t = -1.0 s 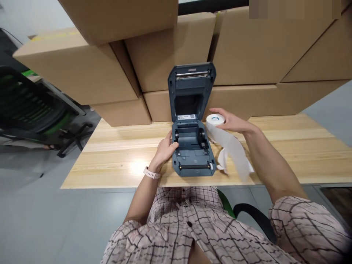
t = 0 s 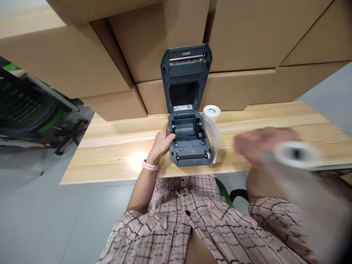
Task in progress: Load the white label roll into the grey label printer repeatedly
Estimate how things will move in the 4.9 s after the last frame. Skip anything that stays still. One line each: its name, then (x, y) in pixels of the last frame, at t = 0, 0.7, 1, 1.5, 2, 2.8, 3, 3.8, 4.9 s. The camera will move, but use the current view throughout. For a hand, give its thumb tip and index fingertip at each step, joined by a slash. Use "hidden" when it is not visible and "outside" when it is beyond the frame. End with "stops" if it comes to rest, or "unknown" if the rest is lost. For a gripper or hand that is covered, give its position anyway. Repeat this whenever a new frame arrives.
grey label printer: (186, 114) (185, 114) (185, 114) (185, 114) (187, 114) (190, 134) (190, 134) (190, 135) (186, 116)
small white paper roll: (291, 160) (185, 139) (186, 138) (188, 138) (189, 138) hidden hidden hidden (187, 137)
left hand: (174, 136)/(175, 123) (174, 135)/(175, 122) (177, 134)/(175, 123) (177, 130)/(170, 120) (201, 172)/(203, 153) (182, 150)/(165, 132) (185, 147)/(166, 128) (189, 172)/(195, 171) (180, 132)/(171, 118)
right hand: (233, 150)/(215, 134) (186, 144)/(180, 134) (188, 156)/(182, 149) (189, 156)/(182, 150) (220, 106)/(215, 97) (205, 152)/(196, 141) (206, 154)/(196, 141) (202, 153)/(193, 142) (176, 77)/(173, 61)

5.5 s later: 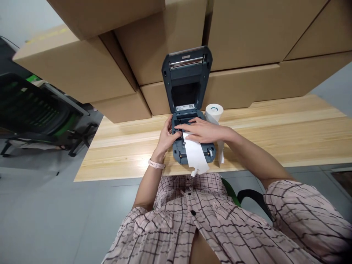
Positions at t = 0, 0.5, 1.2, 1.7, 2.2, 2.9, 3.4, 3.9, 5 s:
grey label printer: (188, 113) (188, 113) (188, 114) (187, 116) (187, 112) (188, 113) (188, 113) (188, 114) (192, 132)
large white label roll: (214, 113) (214, 113) (214, 114) (202, 110) (189, 132) (187, 129) (187, 128) (188, 129) hidden
small white paper roll: (190, 137) (250, 127) (230, 128) stops
left hand: (180, 133)/(173, 114) (178, 134)/(174, 115) (177, 135)/(171, 114) (178, 135)/(173, 114) (178, 134)/(173, 114) (179, 134)/(173, 114) (178, 132)/(173, 115) (199, 182)/(208, 165) (183, 148)/(171, 130)
right hand: (185, 136)/(174, 129) (252, 130)/(245, 113) (215, 121)/(207, 105) (206, 123)/(190, 104) (183, 142)/(170, 117) (192, 175)/(181, 153) (189, 179)/(180, 153) (218, 47)/(208, 43) (205, 149)/(211, 124)

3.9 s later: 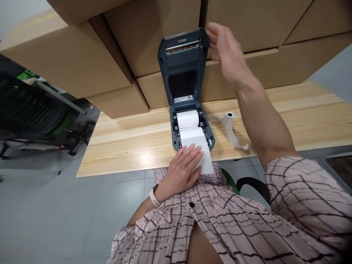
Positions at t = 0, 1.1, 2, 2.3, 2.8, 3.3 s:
grey label printer: (186, 103) (191, 122) (191, 123) (190, 124) (191, 124) (189, 107)
left hand: (199, 170)/(208, 153) (183, 137)/(170, 122) (197, 163)/(191, 177) (170, 154)/(171, 147) (177, 151)/(171, 133) (176, 117)/(166, 105)
right hand: (216, 29)/(205, 26) (205, 138)/(210, 114) (200, 138)/(194, 129) (190, 143)/(189, 136) (216, 146)/(213, 124) (199, 70)/(217, 25)

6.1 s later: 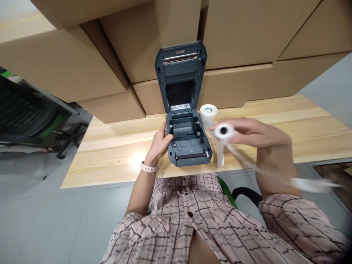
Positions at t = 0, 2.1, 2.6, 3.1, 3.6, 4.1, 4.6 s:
grey label printer: (184, 114) hidden (183, 114) (188, 136) (187, 135) (187, 136) (190, 137)
small white paper roll: (223, 133) (187, 136) (186, 137) hidden hidden hidden hidden
right hand: (223, 140)/(206, 132) (188, 165)/(178, 157) (210, 30)/(196, 32) (202, 146)/(192, 137) (203, 145)/(191, 136) (200, 150)/(188, 143) (206, 156)/(196, 128)

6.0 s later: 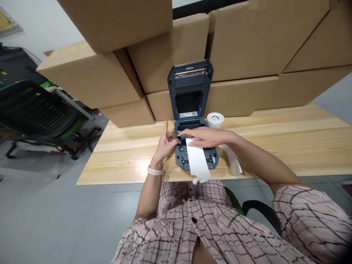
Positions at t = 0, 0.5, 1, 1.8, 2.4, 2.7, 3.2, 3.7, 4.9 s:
grey label printer: (193, 121) (192, 120) (191, 120) (191, 119) (190, 120) (190, 120) (191, 120) (195, 128) (194, 140)
large white label roll: (215, 121) (215, 121) (215, 121) (192, 132) (191, 135) stops
small white paper roll: (194, 142) (253, 133) (240, 138) stops
left hand: (182, 140)/(167, 121) (180, 140)/(168, 121) (180, 139)/(170, 122) (180, 140)/(170, 122) (180, 139)/(173, 122) (182, 138)/(173, 122) (212, 186)/(213, 159) (195, 191)/(206, 186) (198, 180)/(195, 191)
right hand: (188, 143)/(179, 138) (253, 138)/(247, 125) (230, 129)/(224, 111) (196, 141)/(195, 131) (196, 166)/(187, 151) (193, 172)/(186, 153) (229, 118)/(223, 103) (226, 102)/(205, 95) (218, 161)/(204, 150)

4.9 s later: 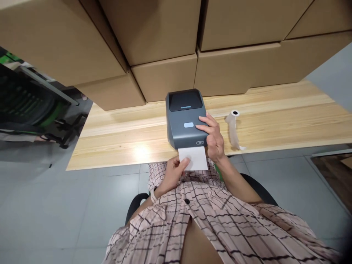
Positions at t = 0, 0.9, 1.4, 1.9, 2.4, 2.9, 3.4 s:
grey label printer: (186, 119) (186, 121) (187, 120) (188, 115) (185, 99) stops
large white label roll: (185, 114) (185, 114) (185, 114) (185, 114) (185, 114) (183, 117) (222, 97)
left hand: (190, 159)/(188, 168) (158, 138)/(163, 139) (173, 144)/(165, 128) (162, 135)/(163, 116) (177, 122)/(169, 103) (172, 123)/(168, 109) (172, 123)/(169, 108)
right hand: (210, 138)/(196, 128) (203, 134)/(197, 121) (209, 138)/(209, 119) (217, 134)/(213, 109) (189, 62)/(215, 7) (179, 123)/(170, 105) (217, 112)/(204, 74)

